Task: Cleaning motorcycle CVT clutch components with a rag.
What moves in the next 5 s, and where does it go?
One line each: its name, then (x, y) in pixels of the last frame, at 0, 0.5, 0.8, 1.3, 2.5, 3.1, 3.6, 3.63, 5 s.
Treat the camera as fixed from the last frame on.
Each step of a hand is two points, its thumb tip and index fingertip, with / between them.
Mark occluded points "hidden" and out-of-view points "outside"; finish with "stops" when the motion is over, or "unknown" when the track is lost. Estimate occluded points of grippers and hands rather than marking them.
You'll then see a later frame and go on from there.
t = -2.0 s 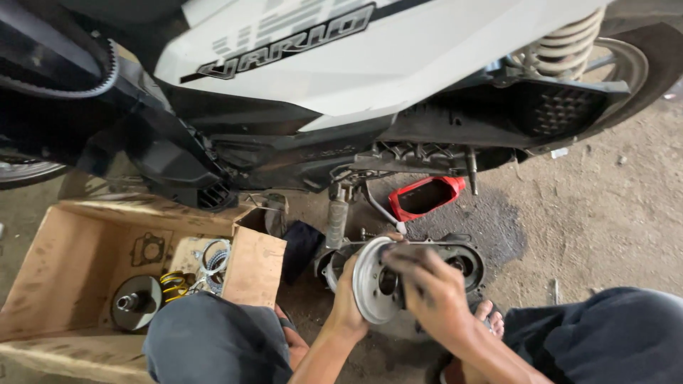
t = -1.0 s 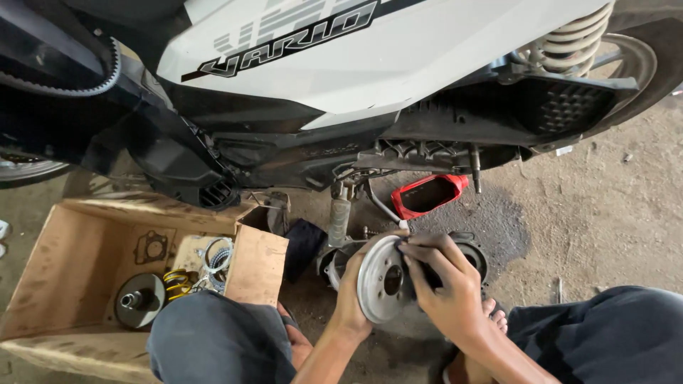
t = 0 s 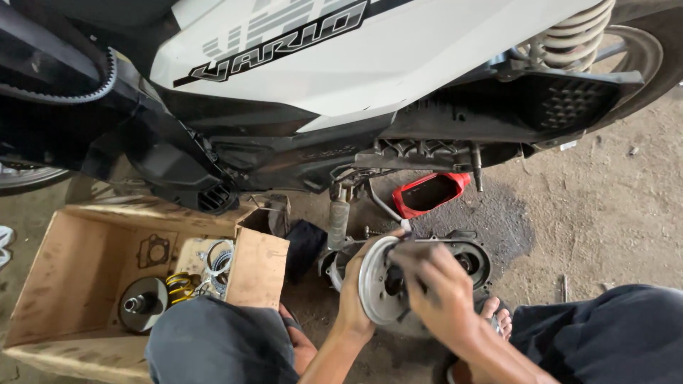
round silver clutch pressure plate: (388, 281) (384, 281) (385, 281) (384, 284) (384, 281) (378, 284) (379, 280) (380, 278) (369, 280)
dark navy rag: (406, 269) (400, 253) (403, 253) (400, 251) (396, 252) (414, 265) (442, 246) (443, 246) (384, 260)
left hand: (371, 255)/(408, 232) (369, 255)/(406, 234) (368, 259)/(405, 239) (366, 257)/(408, 237) (357, 252)/(403, 237) (348, 255)/(397, 241) (353, 260)/(397, 235) (356, 261)/(397, 234) (352, 248)/(381, 237)
right hand: (406, 273)/(392, 260) (393, 282)/(382, 271) (395, 275)/(382, 266) (389, 291)/(378, 283) (389, 287)/(377, 278) (410, 255)/(409, 229) (461, 227)/(463, 220) (460, 228)/(460, 222) (380, 300)/(377, 286)

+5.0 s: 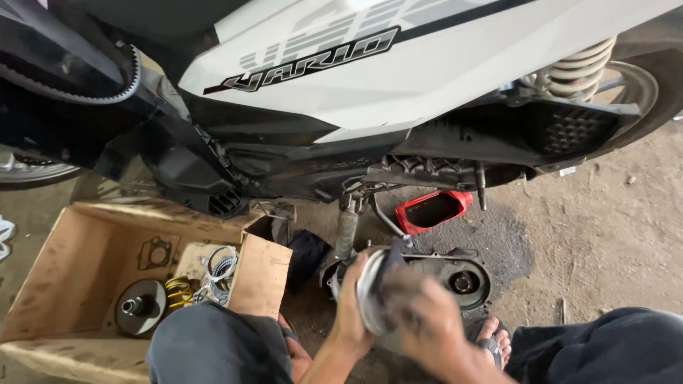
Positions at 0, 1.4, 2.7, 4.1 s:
round silver clutch pressure plate: (377, 291) (363, 288) (405, 278) (365, 278)
dark navy rag: (393, 272) (440, 283) (437, 298) (423, 299)
left hand: (361, 258)/(390, 250) (323, 244)/(388, 241) (423, 323)/(411, 318) (335, 262)/(372, 231)
right hand: (387, 311)/(385, 298) (441, 285)/(432, 265) (441, 293)/(419, 276) (431, 282)/(426, 278)

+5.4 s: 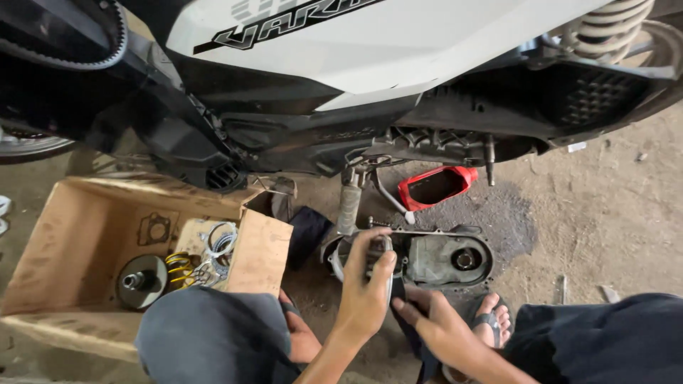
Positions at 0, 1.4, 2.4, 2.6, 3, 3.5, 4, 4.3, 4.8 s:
round silver clutch pressure plate: (382, 267) (387, 247) (359, 255) (359, 254) (361, 251) (356, 251) (356, 254) (358, 253) (353, 255)
dark navy rag: (410, 320) (411, 301) (430, 256) (402, 285) (462, 252) (399, 280) (423, 275) (450, 228) (390, 303)
left hand: (388, 259)/(391, 236) (347, 230)/(364, 214) (319, 227)/(368, 199) (312, 227)/(365, 204) (319, 228)/(367, 201) (313, 226)/(365, 201) (316, 226)/(368, 205) (318, 226)/(371, 202) (310, 240)/(355, 202)
right hand: (399, 306)/(388, 302) (415, 270)/(411, 258) (408, 285)/(405, 272) (397, 302)/(394, 263) (470, 239)/(465, 234) (415, 317)/(409, 300) (429, 268)/(428, 264) (454, 257)/(451, 251) (404, 312)/(390, 281)

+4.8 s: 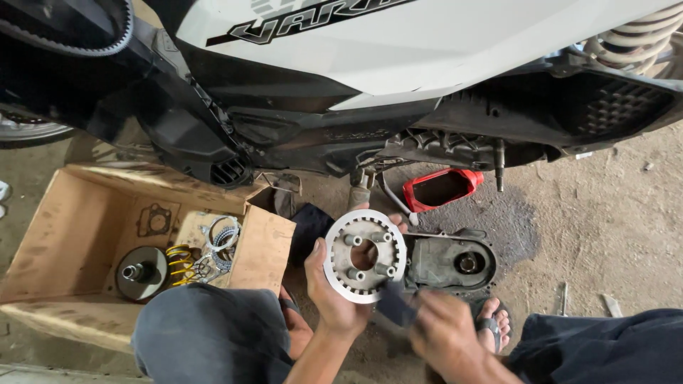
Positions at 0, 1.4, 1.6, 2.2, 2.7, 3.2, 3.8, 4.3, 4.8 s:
round silver clutch pressure plate: (364, 256) (376, 263) (376, 263) (379, 264) (381, 269) (362, 254) (359, 254) (363, 254) (365, 260)
dark navy rag: (397, 304) (413, 276) (414, 276) (416, 266) (424, 268) (404, 283) (401, 290) (406, 288) (406, 292)
left hand: (321, 240)/(367, 202) (339, 242)/(386, 209) (343, 238)/(392, 211) (351, 245)/(397, 216) (347, 236)/(395, 224) (324, 235)/(376, 208) (323, 238)/(374, 202) (320, 244)/(368, 204) (321, 249)/(362, 202)
right hand: (410, 314)/(397, 282) (426, 291)/(409, 248) (430, 290)/(411, 247) (430, 288)/(413, 247) (436, 288)/(418, 245) (419, 308)/(396, 270) (415, 326)/(391, 279) (418, 311)/(401, 264) (404, 314)/(396, 272)

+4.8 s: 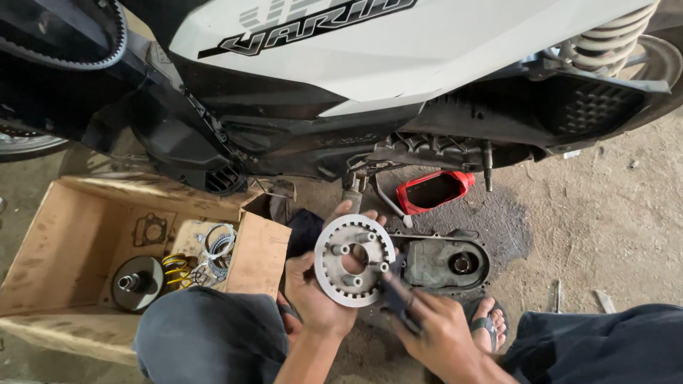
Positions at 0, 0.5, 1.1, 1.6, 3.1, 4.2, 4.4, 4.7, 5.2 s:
round silver clutch pressure plate: (354, 260) (382, 270) (362, 266) (363, 265) (358, 258) (349, 251) (350, 252) (352, 249) (356, 255)
dark navy rag: (398, 292) (434, 291) (413, 284) (408, 287) (400, 275) (383, 291) (380, 312) (410, 307) (392, 303)
left hand: (311, 251)/(351, 204) (341, 261)/(390, 212) (323, 244)/(377, 215) (326, 244)/(378, 218) (324, 240)/(370, 213) (307, 247)/(349, 206) (305, 246)/(349, 204) (308, 247)/(351, 201) (316, 250)/(358, 209)
right hand: (396, 314)/(387, 272) (428, 294)/(427, 267) (426, 308)/(406, 273) (422, 313)/(403, 277) (421, 304)/(401, 268) (401, 321)/(375, 277) (394, 340)/(366, 299) (435, 311)/(427, 271) (409, 327)/(389, 294)

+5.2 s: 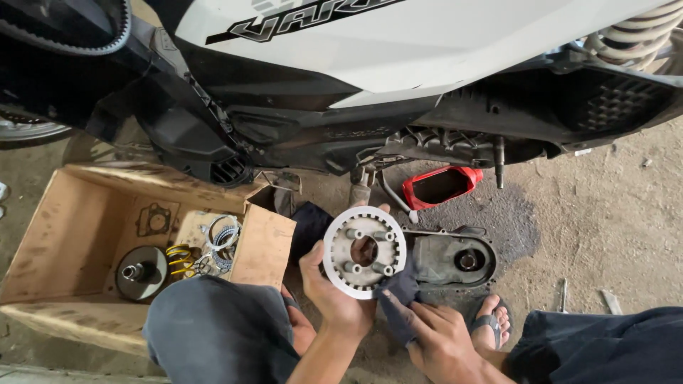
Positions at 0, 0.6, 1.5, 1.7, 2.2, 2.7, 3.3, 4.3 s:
round silver clutch pressure plate: (364, 252) (363, 252) (380, 265) (372, 258) (378, 256) (381, 256) (373, 259) (369, 254)
dark navy rag: (398, 301) (411, 270) (429, 262) (417, 268) (416, 292) (422, 286) (411, 292) (415, 279)
left hand: (324, 246)/(367, 205) (319, 246)/(362, 205) (342, 246)/(392, 216) (335, 244)/(382, 209) (335, 247)/(382, 204) (338, 236)/(385, 201) (333, 238)/(381, 205) (327, 241)/(373, 204)
right hand: (415, 325)/(395, 291) (421, 312)/(413, 283) (431, 279)/(428, 263) (423, 294)/(420, 282) (412, 307)/(410, 278) (420, 302)/(420, 261) (417, 320)/(401, 275) (425, 298)/(408, 257)

